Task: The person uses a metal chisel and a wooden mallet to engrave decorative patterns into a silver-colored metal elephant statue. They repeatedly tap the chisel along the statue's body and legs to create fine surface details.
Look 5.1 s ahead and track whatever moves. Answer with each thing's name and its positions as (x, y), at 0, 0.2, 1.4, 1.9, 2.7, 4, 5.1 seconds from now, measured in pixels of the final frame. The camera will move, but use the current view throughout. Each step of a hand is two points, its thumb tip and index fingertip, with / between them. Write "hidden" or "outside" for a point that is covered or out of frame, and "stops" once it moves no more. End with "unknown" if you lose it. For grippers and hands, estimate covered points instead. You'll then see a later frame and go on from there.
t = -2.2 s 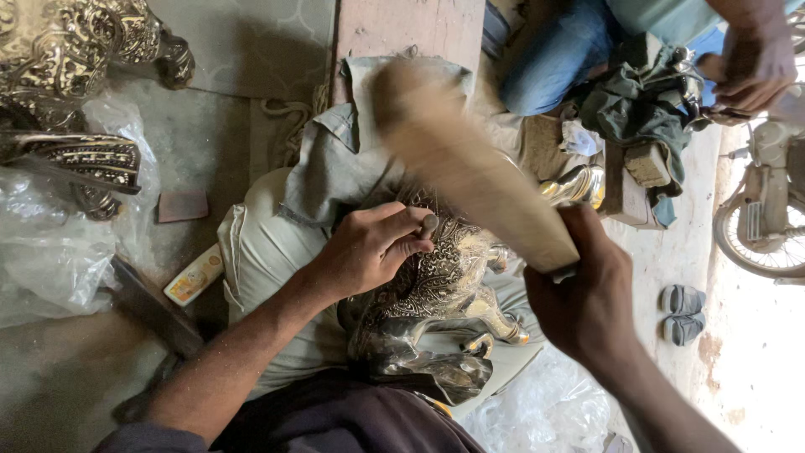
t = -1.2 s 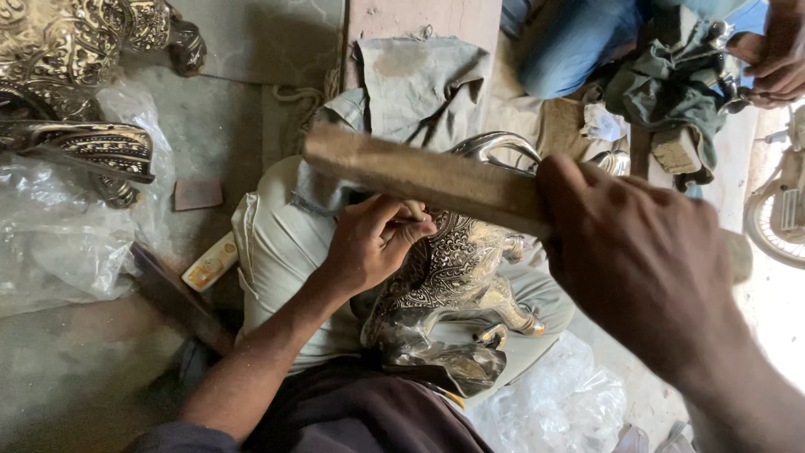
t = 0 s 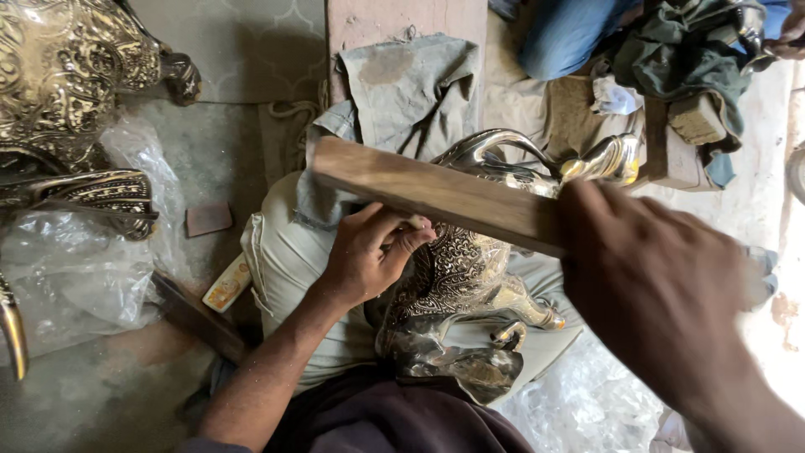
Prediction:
wooden mallet stick: (516, 219) (535, 199) (619, 350) (618, 359) (626, 357) (649, 273) (622, 261)
small metal chisel: (415, 223) (388, 188) (308, 254) (383, 283) (454, 241) hidden hidden
left hand: (427, 238)/(421, 228) (413, 204)/(405, 197) (331, 267)/(311, 243) (402, 299)/(387, 275) (471, 259)/(459, 224) (531, 246)/(549, 226) (541, 247)/(560, 224)
right hand: (587, 235)/(594, 226) (592, 231)/(621, 217) (565, 366)/(571, 365) (560, 383)/(568, 380) (569, 376)/(582, 372) (679, 271)/(697, 262) (673, 266)/(684, 256)

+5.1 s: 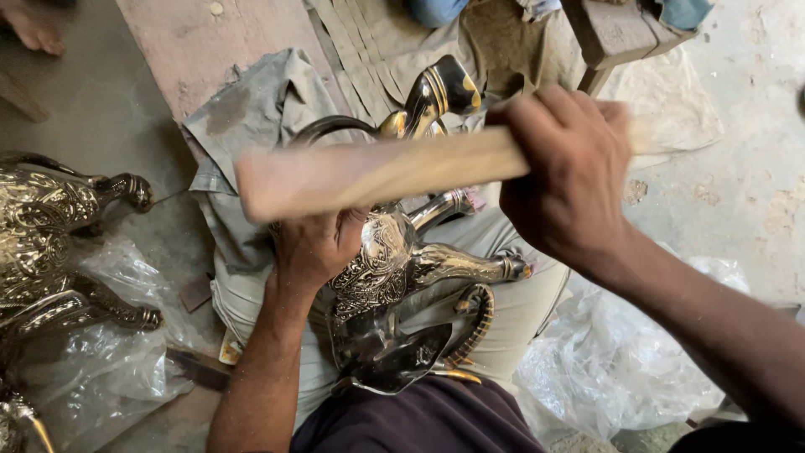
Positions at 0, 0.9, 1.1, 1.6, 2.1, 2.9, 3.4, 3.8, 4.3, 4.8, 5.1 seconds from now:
wooden mallet stick: (447, 164) (543, 80) (472, 84) (447, 114) (433, 157) (467, 152) (497, 126) (425, 183) (395, 138) (289, 133) (333, 160)
small metal chisel: hidden (349, 183) (351, 183) (346, 186) (352, 186) (359, 185) (315, 181) (284, 182) (244, 183) (300, 182) (298, 201)
left hand: (365, 196)/(353, 169) (373, 187)/(352, 169) (372, 188)/(353, 169) (369, 189)/(346, 174) (363, 187)/(355, 166) (370, 194)/(361, 175) (344, 178)/(323, 173) (342, 194)/(317, 169) (266, 182)/(253, 179) (318, 181)/(305, 174) (318, 187)/(303, 167)
right hand: (511, 136)/(501, 123) (460, 167)/(477, 144) (490, 144)/(479, 112) (492, 164)/(489, 137) (523, 159)/(515, 143) (525, 167)/(519, 146) (489, 211)/(521, 143) (488, 151)/(492, 155) (464, 193)/(492, 166) (395, 148)/(387, 101) (431, 133)/(438, 133)

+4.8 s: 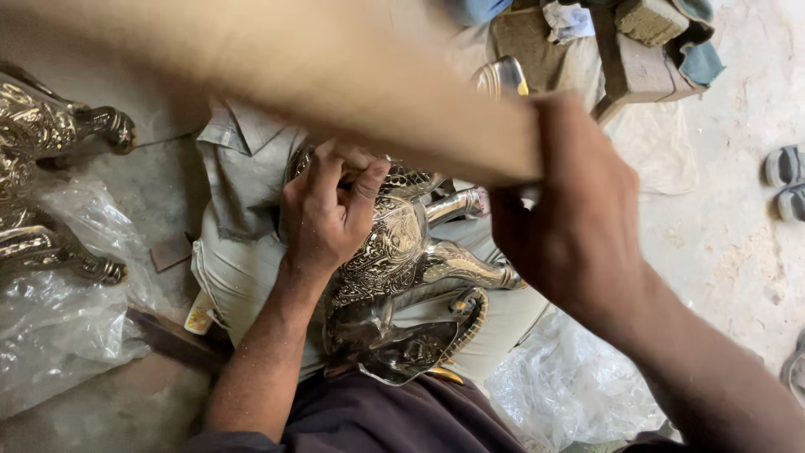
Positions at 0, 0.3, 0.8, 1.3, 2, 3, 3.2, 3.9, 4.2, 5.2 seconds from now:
wooden mallet stick: (396, 107) (413, 145) (403, 78) (398, 81) (416, 145) (664, 87) (526, 56) (685, 114) (611, 201) (594, 190)
small metal chisel: (360, 160) (352, 179) (354, 161) (356, 162) hidden (421, 130) (413, 131) (277, 139) (437, 121) (450, 118)
left hand: (379, 163)/(366, 152) (378, 169)/(365, 145) (379, 169)/(361, 157) (379, 167)/(362, 153) (378, 171)/(374, 160) (436, 151)/(421, 125) (430, 150)/(409, 136) (326, 155)/(296, 123) (444, 156)/(443, 127) (453, 151)/(451, 119)
right hand: (499, 147)/(518, 98) (524, 140)/(532, 142) (512, 129)/(531, 117) (534, 152)/(537, 130) (555, 156)/(553, 138) (596, 141)/(633, 92) (590, 111)/(598, 77) (588, 222)/(613, 198) (558, 255)/(587, 239) (590, 228)/(616, 203)

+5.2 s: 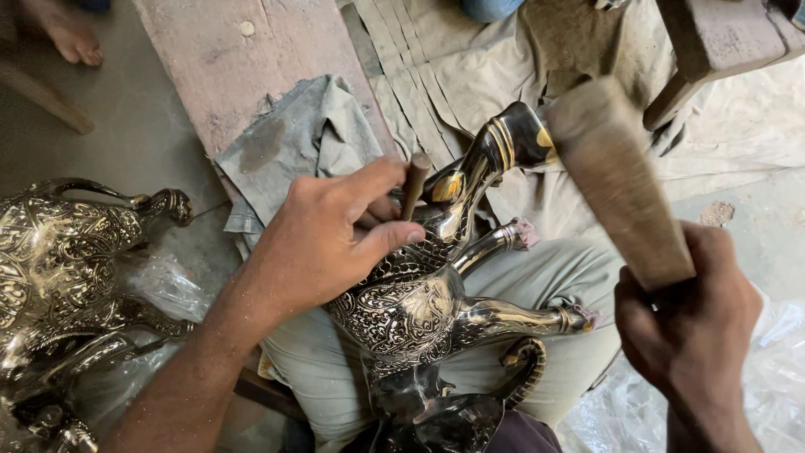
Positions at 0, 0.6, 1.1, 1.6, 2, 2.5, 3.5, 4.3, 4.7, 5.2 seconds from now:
wooden mallet stick: (635, 220) (578, 166) (586, 166) (612, 229) (708, 269) (720, 320) (590, 294) (618, 305) (605, 282) (620, 292)
small metal chisel: (413, 191) (418, 203) (424, 207) (426, 217) (287, 227) (280, 269) (425, 285) (434, 282) (439, 281) (385, 266)
left hand: (421, 231)/(416, 189) (429, 239)/(413, 199) (434, 246)/(418, 203) (436, 244)/(430, 195) (324, 248)/(298, 216) (315, 282)/(290, 254) (444, 289)/(430, 270) (449, 289)/(444, 272) (452, 288)/(452, 259) (409, 273)/(391, 249)
right hand: (634, 271)/(668, 238) (640, 213)/(656, 164) (646, 230)/(650, 185) (653, 268)/(660, 215) (652, 331)/(684, 297) (662, 370)/(696, 348) (612, 345)/(643, 312) (662, 323)/(679, 298) (663, 314)/(663, 280) (653, 317)/(662, 292)

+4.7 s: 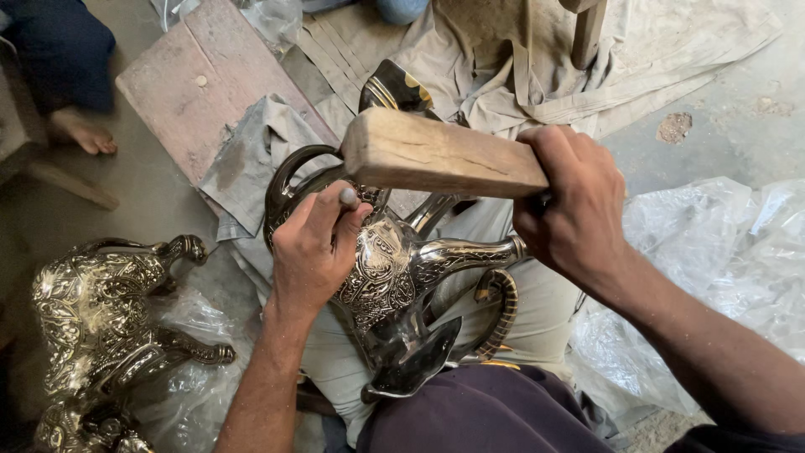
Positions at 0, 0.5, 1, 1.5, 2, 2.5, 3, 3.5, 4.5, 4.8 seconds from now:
wooden mallet stick: (484, 165) (506, 173) (590, 167) (575, 140) (575, 142) (543, 128) (355, 60) (432, 94) (364, 49) (449, 95)
small metal chisel: (351, 200) (305, 198) (227, 302) (241, 287) (232, 287) (257, 174) (290, 164) (291, 166) (290, 167) (298, 174)
left hand: (366, 205)/(353, 179) (328, 201)/(305, 183) (247, 292)/(224, 292) (256, 272)/(235, 279) (252, 277)/(224, 278) (279, 184)/(253, 163) (315, 186)/(284, 169) (315, 188)/(283, 170) stops
right hand: (542, 177)/(523, 145) (541, 186)/(532, 159) (549, 189)/(560, 195) (547, 162)/(560, 166) (544, 161)/(558, 167) (506, 176)/(539, 145) (417, 96)/(394, 50) (436, 101)/(424, 70) (434, 83)/(426, 63) (428, 86)/(434, 70)

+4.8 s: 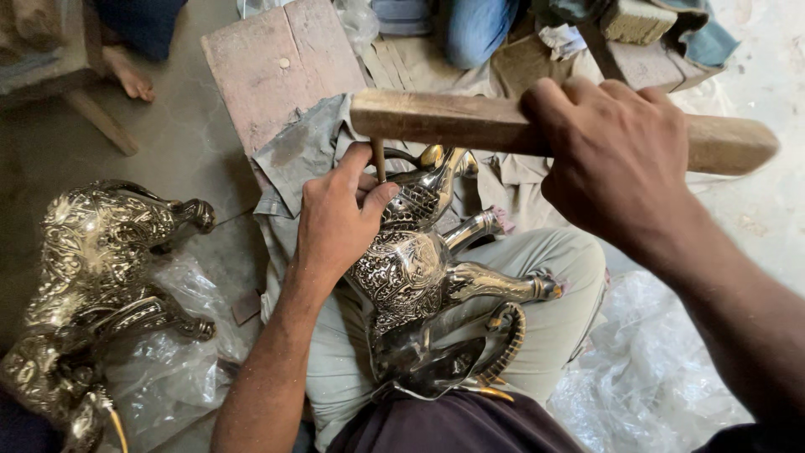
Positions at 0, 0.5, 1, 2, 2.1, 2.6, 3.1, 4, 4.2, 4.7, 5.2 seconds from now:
wooden mallet stick: (560, 131) (542, 126) (504, 100) (536, 157) (525, 132) (513, 114) (505, 136) (548, 162) (530, 140) (501, 89) (532, 124)
small metal chisel: (380, 164) (376, 165) (375, 164) (374, 182) (362, 175) (360, 177) (363, 174) (365, 194) (361, 163) (382, 164) (382, 164)
left hand: (393, 186)/(372, 158) (390, 189)/(370, 158) (388, 191)/(370, 157) (386, 194)/(371, 163) (382, 195)/(363, 170) (383, 194)/(359, 179) (382, 192)/(361, 170) (382, 199)/(362, 186) (385, 182)/(366, 165) (399, 188)/(376, 169) (399, 190)/(380, 167)
right hand: (544, 118)/(554, 107) (543, 138)/(538, 98) (549, 143)/(546, 127) (559, 158)/(550, 128) (557, 145)/(553, 115) (525, 123)/(538, 115) (548, 141)/(551, 126) (549, 153)/(546, 137) (574, 153)/(567, 130) (549, 130)/(543, 99) (554, 127)/(550, 118)

